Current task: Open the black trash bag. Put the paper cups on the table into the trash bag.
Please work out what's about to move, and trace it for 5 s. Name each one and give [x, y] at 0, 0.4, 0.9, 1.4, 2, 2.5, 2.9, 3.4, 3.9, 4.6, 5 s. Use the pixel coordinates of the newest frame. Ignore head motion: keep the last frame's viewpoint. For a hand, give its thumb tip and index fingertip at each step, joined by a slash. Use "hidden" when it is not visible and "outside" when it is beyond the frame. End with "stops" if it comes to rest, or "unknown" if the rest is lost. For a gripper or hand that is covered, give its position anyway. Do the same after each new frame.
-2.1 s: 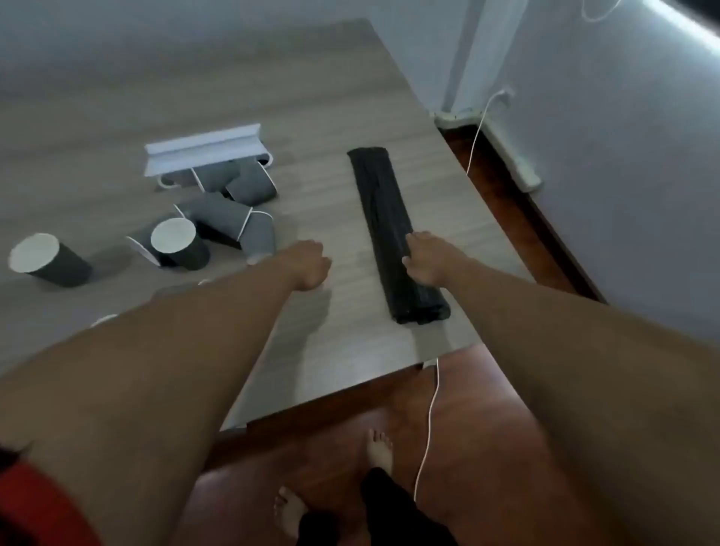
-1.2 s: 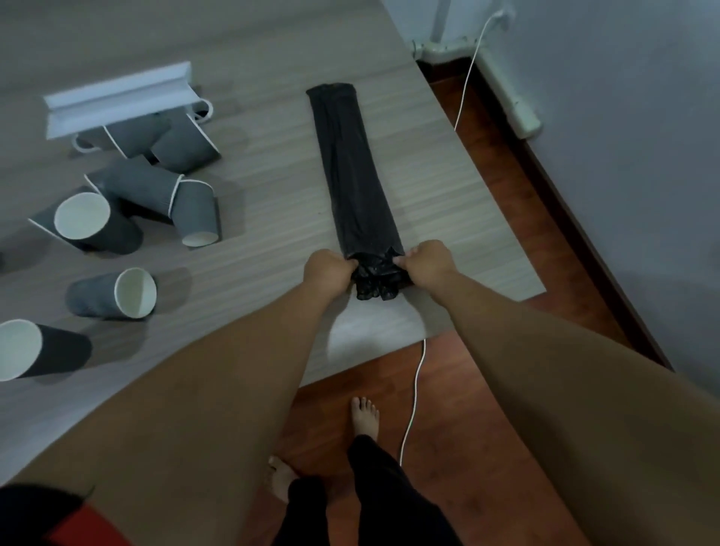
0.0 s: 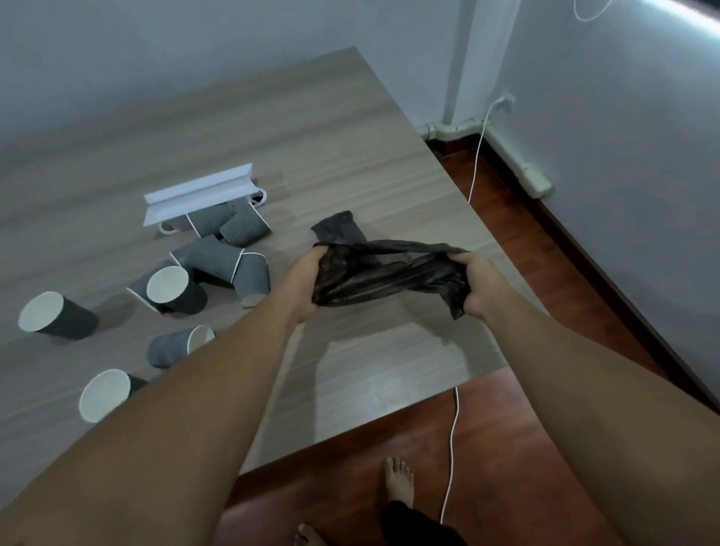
black trash bag: [385, 270] [389, 278] [392, 290] [382, 296] [373, 296] [372, 310] [333, 302] [293, 339] [239, 402] [197, 434] [205, 424]
left hand: [340, 253]/[352, 260] [321, 272]/[327, 281] [342, 299]/[345, 309] [344, 270]/[342, 283] [296, 258]/[307, 266] [318, 279]/[326, 290] [256, 286]/[272, 294] [187, 343]/[207, 348] [134, 414]/[152, 431] [94, 444]/[119, 460] [108, 432]/[135, 443]
right hand: [446, 257]/[434, 262] [448, 264]/[439, 272] [467, 245]/[445, 252] [452, 272]/[440, 279] [448, 273]/[434, 277] [364, 309]/[340, 307] [366, 272]/[396, 268] [310, 328]/[334, 308] [260, 324]/[266, 322] [183, 353]/[200, 312] [173, 362]/[183, 326]

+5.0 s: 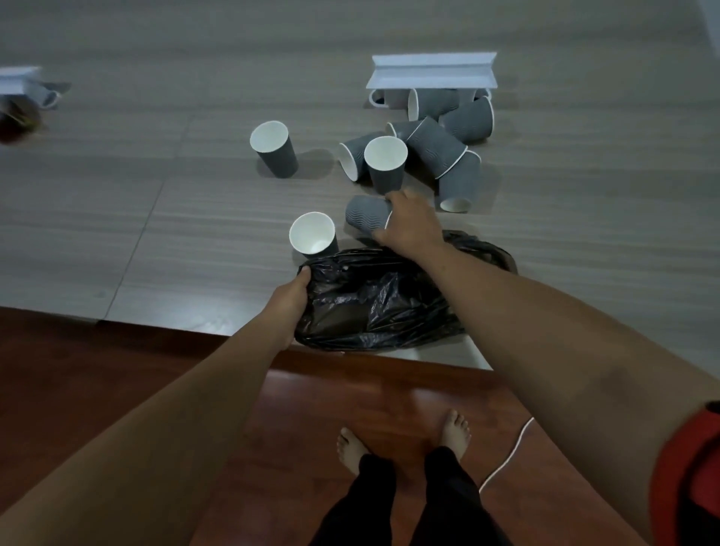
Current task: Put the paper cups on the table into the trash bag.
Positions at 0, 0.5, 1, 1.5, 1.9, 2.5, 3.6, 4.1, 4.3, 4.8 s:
black trash bag: [388, 299] [403, 295] [396, 291] [396, 281] [383, 285] [396, 260] [414, 239] [407, 245] [408, 240] [400, 235]
gray paper cup: [371, 215] [413, 293] [442, 258] [444, 260] [446, 262] [448, 264] [456, 218] [454, 224] [456, 221] [462, 214]
gray paper cup: [315, 236] [315, 236] [315, 236] [315, 236] [320, 233] [404, 233] [415, 231] [414, 234] [421, 251] [425, 225]
gray paper cup: [436, 146] [436, 146] [436, 146] [436, 146] [436, 146] [436, 146] [431, 141] [420, 155] [384, 218] [385, 229]
left hand: [312, 266]/[321, 286] [321, 267]/[332, 290] [314, 285]/[326, 311] [312, 276]/[318, 293] [311, 281]/[314, 294] [309, 227]/[322, 232] [339, 185]/[360, 187] [329, 186]/[348, 195] [326, 184]/[345, 192] [321, 193]/[339, 197]
right hand: [374, 231]/[389, 201] [418, 296]/[425, 274] [432, 232]/[439, 242] [385, 206]/[381, 201] [335, 225]/[347, 229] [424, 218]/[422, 214] [428, 166]/[452, 125] [411, 164]/[433, 144] [379, 213]/[392, 210] [463, 160]/[480, 154]

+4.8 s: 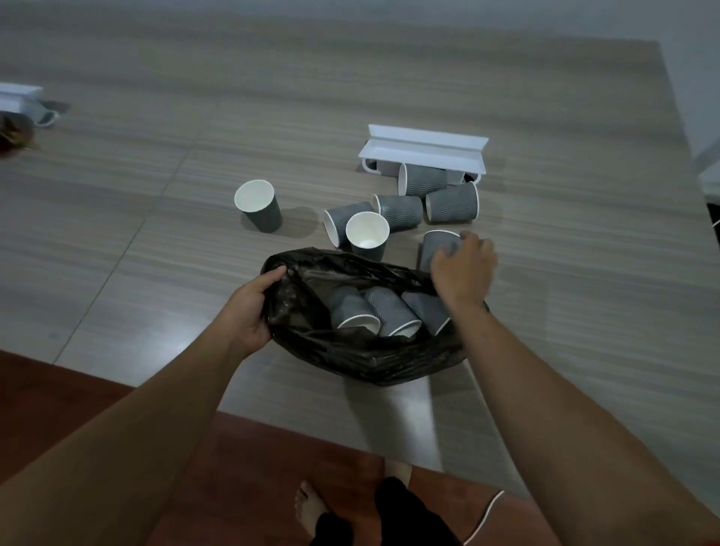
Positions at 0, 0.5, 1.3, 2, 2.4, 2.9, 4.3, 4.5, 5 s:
black trash bag: [366, 322] [375, 332] [378, 320] [346, 321] [340, 321] [341, 321] [312, 308] [313, 309] [303, 307]
gray paper cup: [429, 312] [432, 325] [406, 319] [383, 314] [390, 311] [407, 304] [368, 318] [368, 319] [369, 328]
gray paper cup: [393, 313] [390, 321] [400, 331] [356, 332] [358, 330] [354, 330] [339, 321] stops
gray paper cup: [352, 312] [350, 322] [354, 322] [319, 342] [320, 339] [312, 335] [297, 316] stops
gray paper cup: [438, 249] [447, 256] [363, 270] [324, 294] [323, 295] [322, 302] [322, 287] [323, 287] hidden
gray paper cup: [368, 235] [368, 235] [368, 235] [368, 235] [365, 232] [317, 262] [272, 281] [271, 281] [280, 275]
gray paper cup: [341, 222] [341, 222] [341, 222] [341, 222] [341, 222] [341, 222] [337, 224] [326, 215] [320, 273]
left hand: [289, 272]/[307, 277] [310, 279]/[318, 286] [305, 278]/[321, 278] [261, 272]/[276, 272] [262, 274]/[277, 275] [247, 277]/[262, 278] [228, 234]/[246, 240] [228, 237]/[248, 241] [221, 241]/[244, 244]
right hand: [438, 250]/[456, 243] [430, 261]/[448, 273] [379, 286]/[381, 253] [384, 285]/[370, 272] [342, 244]/[386, 216] [316, 262]/[334, 245] [340, 237]/[330, 207] [325, 235]/[328, 196] [307, 294]/[319, 259]

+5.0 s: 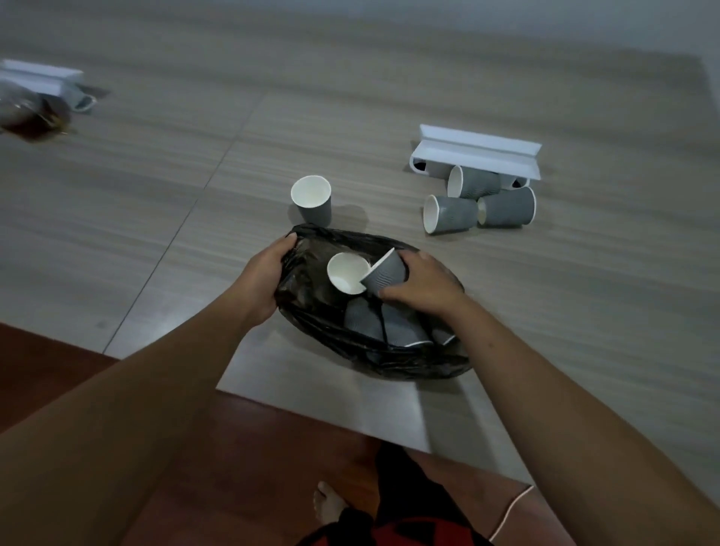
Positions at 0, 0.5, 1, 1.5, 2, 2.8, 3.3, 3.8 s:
black trash bag: [374, 307] [377, 294] [343, 294] [338, 296] [351, 293] [360, 296] [398, 280] [401, 267]
gray paper cup: [443, 332] [430, 319] [417, 306] [416, 306] [415, 306] [421, 309] [442, 290] hidden
gray paper cup: [405, 326] [395, 318] [385, 310] [383, 306] [379, 315] [381, 317] hidden hidden
gray paper cup: [364, 320] [363, 313] [350, 310] [348, 309] [343, 313] hidden hidden hidden
gray paper cup: [349, 275] [340, 284] [324, 273] [323, 269] [319, 288] [304, 293] [341, 275] [356, 250]
gray paper cup: [386, 274] [382, 280] [373, 274] [365, 273] [367, 287] [383, 277] [401, 279] [418, 271]
gray paper cup: [312, 199] [312, 199] [312, 199] [319, 193] [330, 254] [340, 298] [361, 289] [373, 275]
left hand: [297, 237]/[315, 241] [277, 236]/[297, 239] [256, 234]/[269, 245] [256, 233]/[270, 246] [261, 232]/[274, 248] [279, 236]/[296, 250] [324, 213]/[344, 224] [331, 186]/[347, 197]
right hand: [378, 294]/[385, 259] [402, 286]/[382, 240] [328, 214]/[344, 175] [303, 199]/[329, 167] [329, 266]/[336, 214] [437, 274]/[450, 285] [524, 230]/[515, 251] [451, 231]/[449, 197]

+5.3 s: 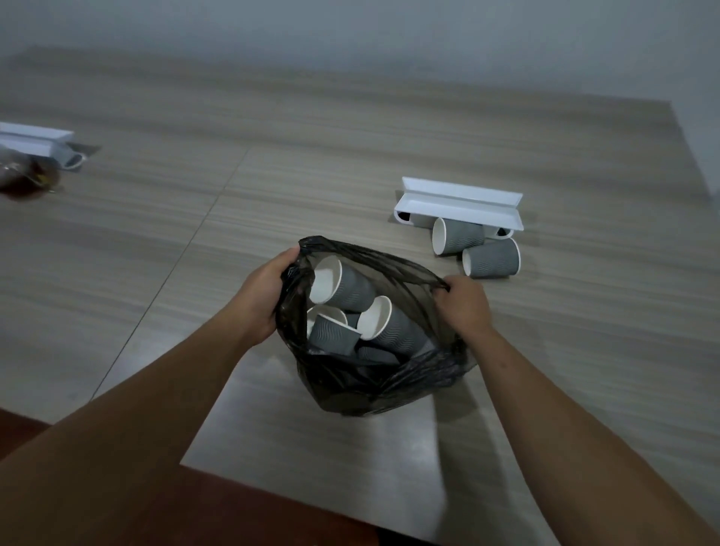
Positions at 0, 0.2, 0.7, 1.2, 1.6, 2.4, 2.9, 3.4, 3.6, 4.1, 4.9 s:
black trash bag: [371, 330] [386, 312] [408, 297] [407, 300] [399, 307] [404, 298] [405, 297] [403, 306] [404, 312] [405, 318] [435, 307]
gray paper cup: hidden [442, 325] [462, 313] [457, 313] [459, 313] [462, 315] [460, 309] [457, 312] [458, 318] hidden hidden
gray paper cup: [378, 355] [396, 340] [413, 319] [409, 322] [411, 322] [417, 322] [420, 321] [415, 328] [412, 331] hidden hidden
gray paper cup: [323, 319] [339, 307] [359, 289] [357, 294] [357, 295] [344, 297] [346, 302] [348, 307] [347, 302] [348, 306] hidden
gray paper cup: [390, 324] [395, 302] [420, 289] [416, 291] [420, 290] [428, 288] [429, 288] [428, 294] [426, 294] [418, 283] hidden
gray paper cup: [334, 337] [345, 328] [365, 305] [363, 312] [361, 312] [365, 315] [368, 317] [367, 329] [365, 330] hidden hidden
gray paper cup: [342, 285] [346, 274] [367, 255] [365, 260] [343, 249] [368, 259] [371, 259] [371, 266] [369, 268] [367, 273] [388, 274]
gray paper cup: [492, 259] [492, 259] [493, 254] [505, 258] [377, 264] [376, 294] [378, 294] [377, 298] [378, 301] [377, 301] [400, 298]
gray paper cup: [458, 235] [458, 235] [458, 235] [458, 235] [458, 235] [453, 233] [447, 236] [487, 237] [484, 236] [416, 326] [443, 316]
left hand: [301, 250]/[323, 262] [318, 244]/[338, 255] [338, 228]/[354, 239] [333, 234]/[350, 247] [331, 231]/[348, 243] [334, 228]/[349, 239] [341, 232]/[359, 245] [340, 242]/[353, 253] [338, 246]/[351, 258] [343, 251]/[356, 265] [381, 239]/[393, 252]
right hand: [437, 288]/[435, 297] [459, 255]/[452, 264] [498, 268]/[501, 240] [497, 277]/[530, 258] [378, 297]/[392, 249] [456, 248]/[464, 218] [464, 253]/[458, 232] [474, 252]/[497, 235] [467, 267]/[501, 224] [439, 342]/[418, 295] [537, 261]/[529, 261]

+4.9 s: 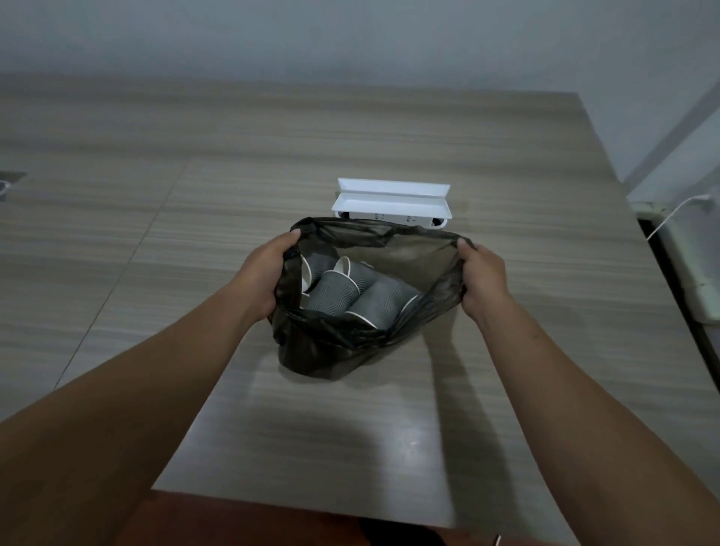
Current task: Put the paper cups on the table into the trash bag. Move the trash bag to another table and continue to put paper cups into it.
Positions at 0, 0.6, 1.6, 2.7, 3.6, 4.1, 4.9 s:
black trash bag: [366, 296] [551, 352] outside hidden hidden hidden hidden
gray paper cup: [315, 269] [476, 307] outside hidden hidden hidden hidden
gray paper cup: [334, 292] [503, 341] outside hidden hidden hidden hidden
gray paper cup: [377, 304] [554, 368] outside hidden hidden hidden hidden
left hand: [306, 237]/[318, 248] [469, 272]/[473, 278] outside unknown
right hand: [456, 244]/[448, 244] outside unknown

